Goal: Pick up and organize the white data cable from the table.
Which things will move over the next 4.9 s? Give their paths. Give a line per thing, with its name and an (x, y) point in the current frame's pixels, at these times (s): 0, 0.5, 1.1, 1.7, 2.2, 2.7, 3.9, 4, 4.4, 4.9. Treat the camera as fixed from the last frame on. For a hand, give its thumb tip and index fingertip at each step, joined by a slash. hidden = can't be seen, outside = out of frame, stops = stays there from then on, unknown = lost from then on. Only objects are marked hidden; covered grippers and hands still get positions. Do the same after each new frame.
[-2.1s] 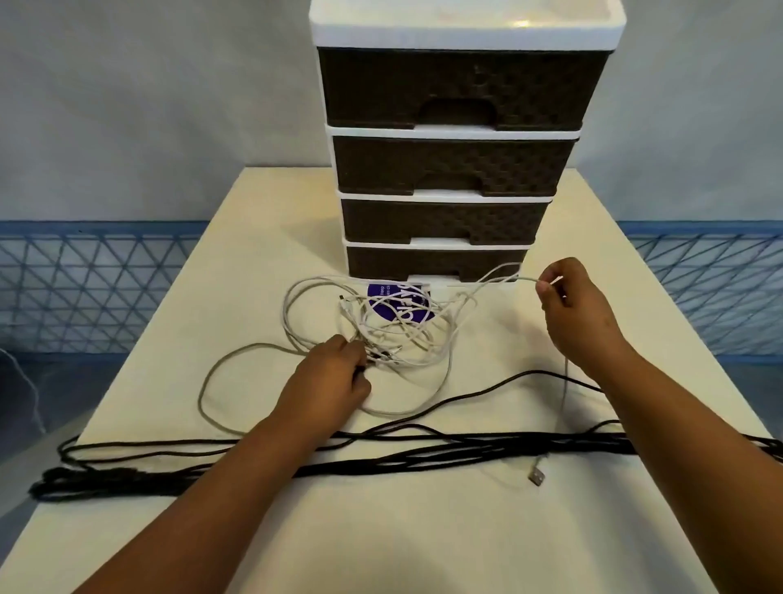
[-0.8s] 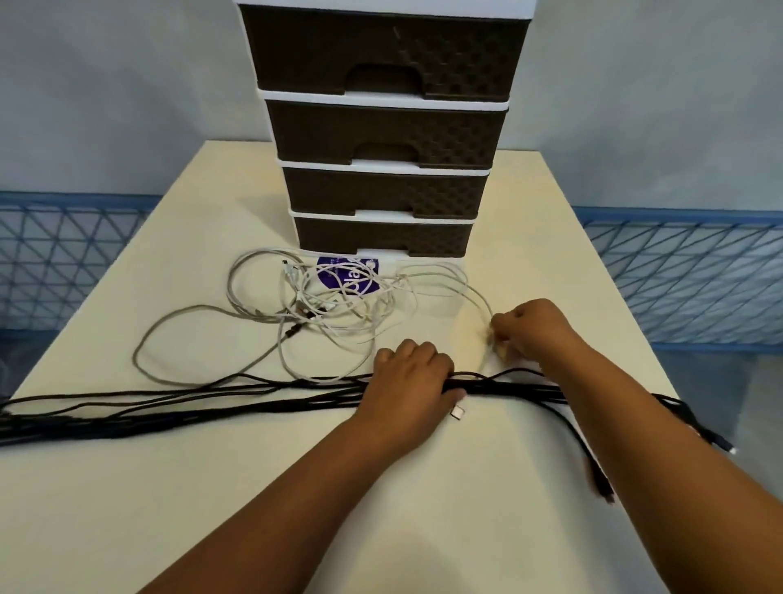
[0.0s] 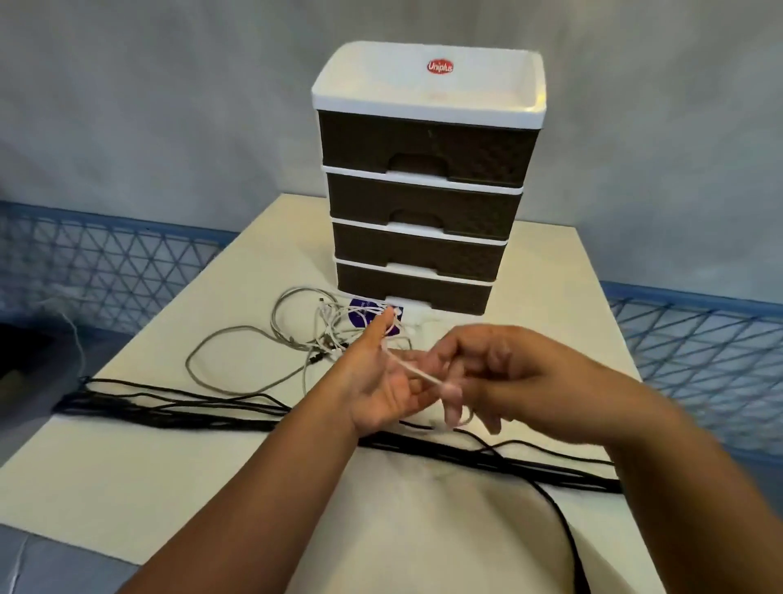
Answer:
white data cable: (414, 370) (389, 334) (257, 331) (192, 249) (159, 300) (158, 525) outside outside outside (283, 462)
white data cable: (375, 347) (375, 347) (375, 347) (375, 347) (375, 347) (375, 347) (433, 506) (380, 522) (321, 392) hidden
left hand: (400, 311)/(446, 353) (381, 353)/(387, 375) (302, 272)/(286, 278) (195, 126)/(163, 161) (178, 191)/(166, 227) (197, 349)/(169, 442) (157, 422)/(267, 513) (133, 385)/(231, 479) (172, 290)/(200, 336) (270, 273)/(266, 284)
right hand: (444, 387)/(428, 379) (381, 283)/(354, 322) (317, 343)/(310, 340) (272, 314)/(266, 303) (385, 170)/(359, 195) (481, 303)/(442, 320) outside outside (285, 515)/(282, 504) (438, 349)/(442, 339)

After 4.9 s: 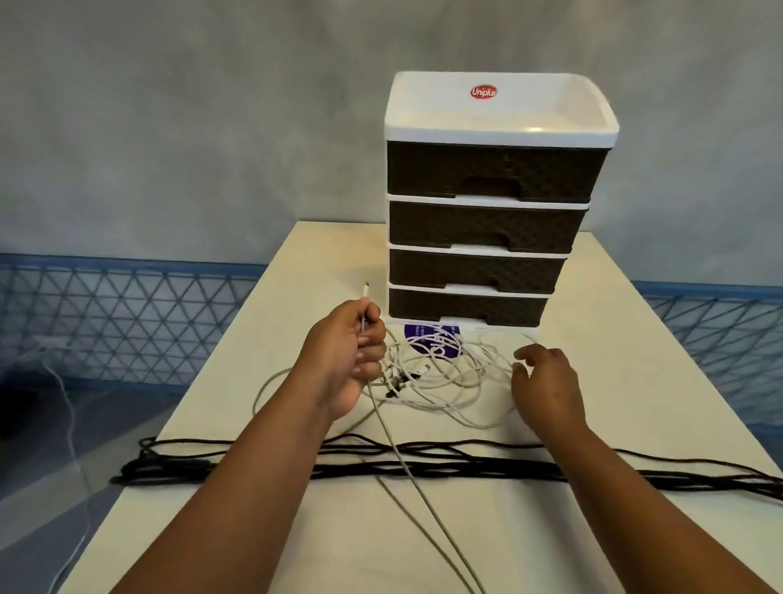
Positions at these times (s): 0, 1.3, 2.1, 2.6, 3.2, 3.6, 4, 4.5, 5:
white data cable: (431, 508) (417, 482) (428, 474) (429, 472) (451, 482) (423, 454) (439, 450) (423, 459) (437, 495)
white USB cable: (447, 374) (429, 342) (433, 314) (462, 304) (407, 361) (477, 328) (476, 273) (457, 352) (443, 402)
left hand: (369, 308)/(375, 320) (352, 306)/(367, 315) (408, 315)/(416, 328) (384, 316)/(405, 326) (380, 282)/(394, 292) (312, 257)/(316, 261) (358, 234)/(363, 248) (422, 285)/(422, 297) (387, 273)/(381, 291)
right hand: (520, 365)/(518, 355) (435, 340)/(441, 348) (465, 262)/(458, 280) (470, 289)/(463, 296) (404, 377)/(415, 393) (513, 341)/(515, 339) (512, 193)/(498, 206) (462, 321)/(427, 296) (457, 352)/(465, 356)

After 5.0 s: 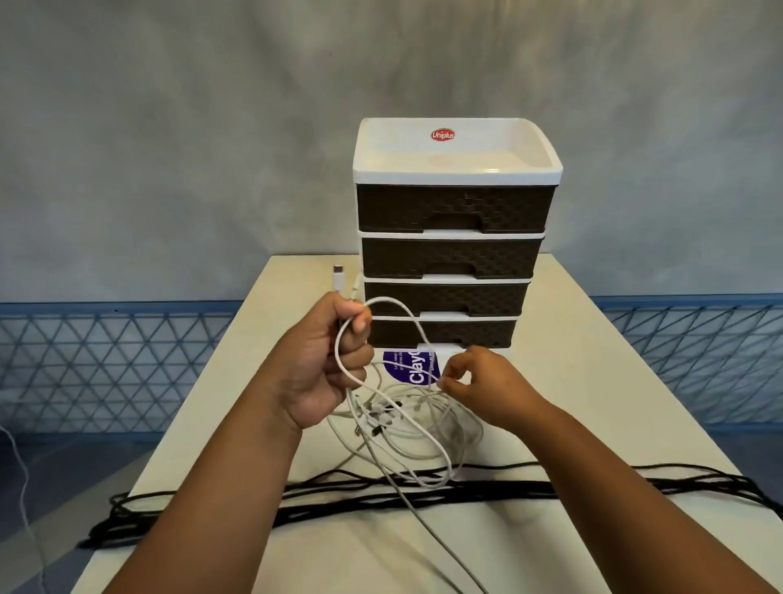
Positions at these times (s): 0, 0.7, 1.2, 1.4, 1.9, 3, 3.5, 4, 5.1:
white data cable: (422, 524) outside outside outside outside hidden hidden outside (375, 544)
white USB cable: (422, 431) outside outside outside outside hidden hidden outside (352, 555)
left hand: (362, 311)/(357, 328) (461, 443)/(462, 509) (435, 494)/(477, 526) (496, 528)/(530, 573) (611, 587)/outside unknown
right hand: (434, 379)/(442, 382) (599, 394)/(512, 432) outside outside (595, 534)/(573, 570) unknown

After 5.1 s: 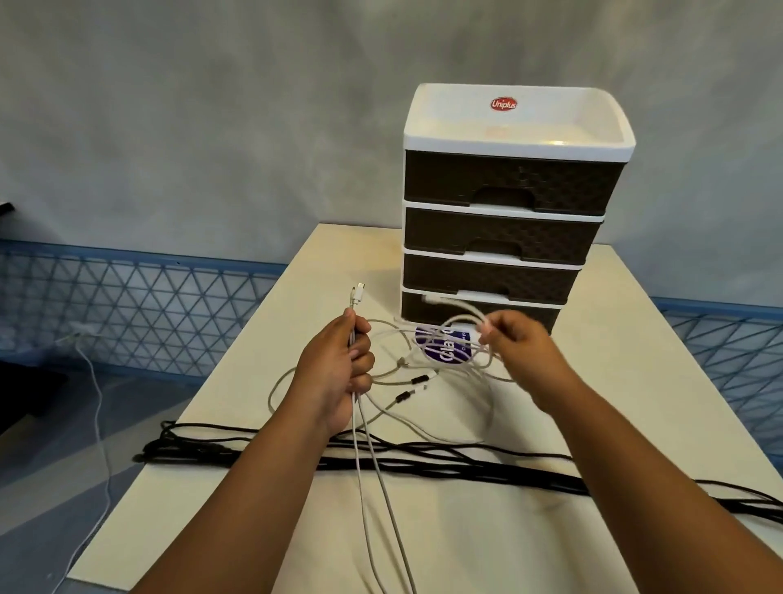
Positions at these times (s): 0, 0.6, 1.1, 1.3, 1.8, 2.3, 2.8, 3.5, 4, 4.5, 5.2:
white data cable: (387, 502) (403, 459) (396, 461) (415, 461) (404, 456) (381, 477) (395, 523) outside outside outside outside
thick white data cable: (477, 337) (438, 373) (472, 362) (448, 399) (452, 376) (493, 304) (519, 391) (471, 356) (661, 331) (470, 341) (622, 410)
white USB cable: (363, 508) (387, 463) (375, 459) (397, 460) (394, 460) (372, 482) (371, 521) outside outside outside outside
left hand: (350, 311)/(367, 330) (406, 283)/(420, 306) (405, 298)/(404, 322) (424, 277)/(441, 314) (349, 251)/(369, 284) (324, 243)/(345, 276) (421, 295)/(429, 317) (359, 242)/(357, 291) (415, 75)/(397, 172) (357, 242)/(337, 285) (387, 370)/(406, 410)
right hand: (480, 324)/(477, 333) (432, 325)/(425, 330) (483, 313)/(472, 309) (438, 339)/(429, 338) (460, 387)/(459, 395) (526, 314)/(512, 325) (460, 377)/(442, 367) (485, 440)/(465, 408) (402, 413)/(398, 402) (479, 338)/(480, 346) (748, 436)/(759, 452)

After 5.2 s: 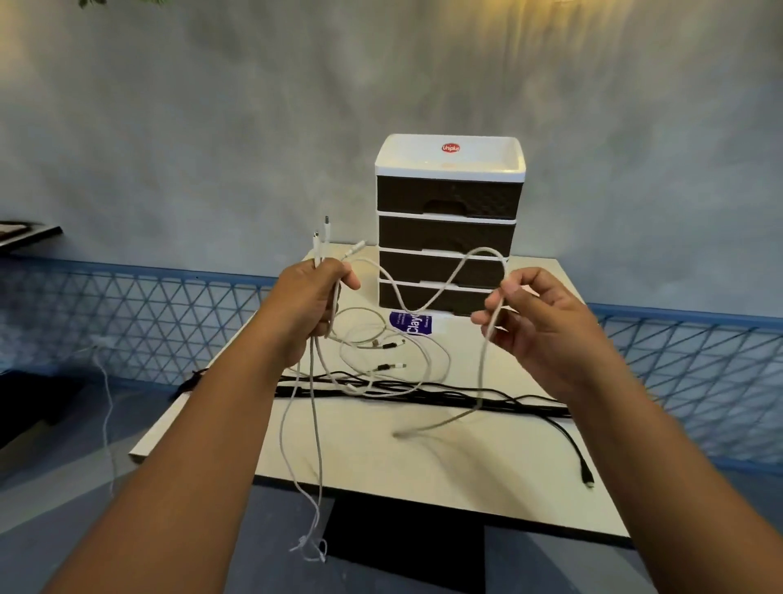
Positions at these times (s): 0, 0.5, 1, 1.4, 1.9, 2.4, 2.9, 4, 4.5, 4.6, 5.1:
white data cable: (317, 441) (347, 493) (365, 480) (402, 491) (400, 495) (396, 449) (363, 399) (348, 345) (360, 342) (360, 346) (395, 309)
thick white data cable: (453, 276) (458, 307) (421, 476) (438, 509) (412, 514) (424, 466) (382, 411) (354, 359) (364, 359) (365, 357) (383, 305)
gray braided cable: (357, 311) (357, 311) (357, 311) (357, 311) (357, 311) (357, 300) (357, 292) (399, 292) (394, 337) (352, 318) (333, 279)
white USB cable: (283, 441) (309, 488) (345, 488) (371, 491) (374, 496) (373, 448) (342, 400) (334, 350) (347, 353) (348, 353) (390, 288)
left hand: (344, 268)/(353, 285) (396, 300)/(407, 333) (384, 287)/(406, 317) (436, 329)/(439, 354) (454, 303)/(476, 323) (385, 218)/(400, 255) (313, 210)/(329, 236) (360, 231)/(364, 246) (371, 232)/(393, 248) (366, 228)/(379, 246) (344, 179)/(327, 183)
right hand: (505, 282)/(506, 285) (431, 340)/(452, 323) (432, 485)/(442, 474) (441, 279)/(430, 287) (446, 262)/(437, 272) (414, 293)/(386, 315) (388, 331)/(380, 355) (399, 174)/(388, 181) (377, 235)/(379, 242) (379, 235)/(382, 241) (392, 324)/(397, 341)

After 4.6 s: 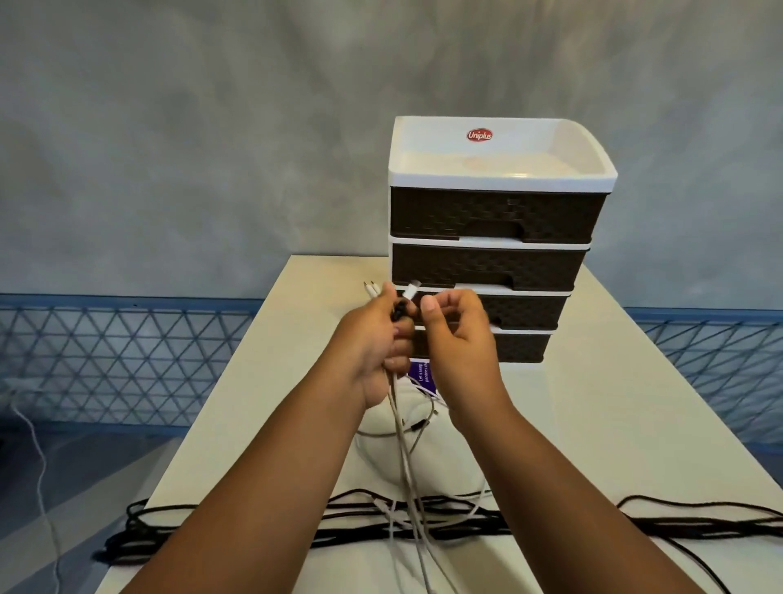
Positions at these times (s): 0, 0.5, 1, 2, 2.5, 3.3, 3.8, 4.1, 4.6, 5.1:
white data cable: (410, 496) (467, 434) (449, 381) (457, 329) (475, 422) (497, 591) outside outside outside hidden
thick white data cable: (423, 521) (444, 426) (462, 392) (463, 337) (449, 407) outside outside outside outside hidden
gray braided cable: (385, 435) (353, 379) (361, 394) (445, 312) (209, 322) (328, 463) outside hidden outside hidden
white USB cable: (393, 514) (451, 393) (436, 373) (438, 328) (437, 373) (503, 570) outside outside outside hidden
left hand: (391, 281)/(418, 313) (357, 207)/(331, 223) (448, 376)/(438, 427) (418, 371)/(414, 383) (336, 223)/(361, 258) (415, 219)/(462, 273) (673, 488)/(707, 574) outside outside outside
right hand: (419, 296)/(422, 304) (448, 436)/(458, 462) (444, 386)/(431, 399) (448, 336)/(436, 332) (431, 372)/(417, 364) (610, 336)/(561, 335) outside outside outside outside

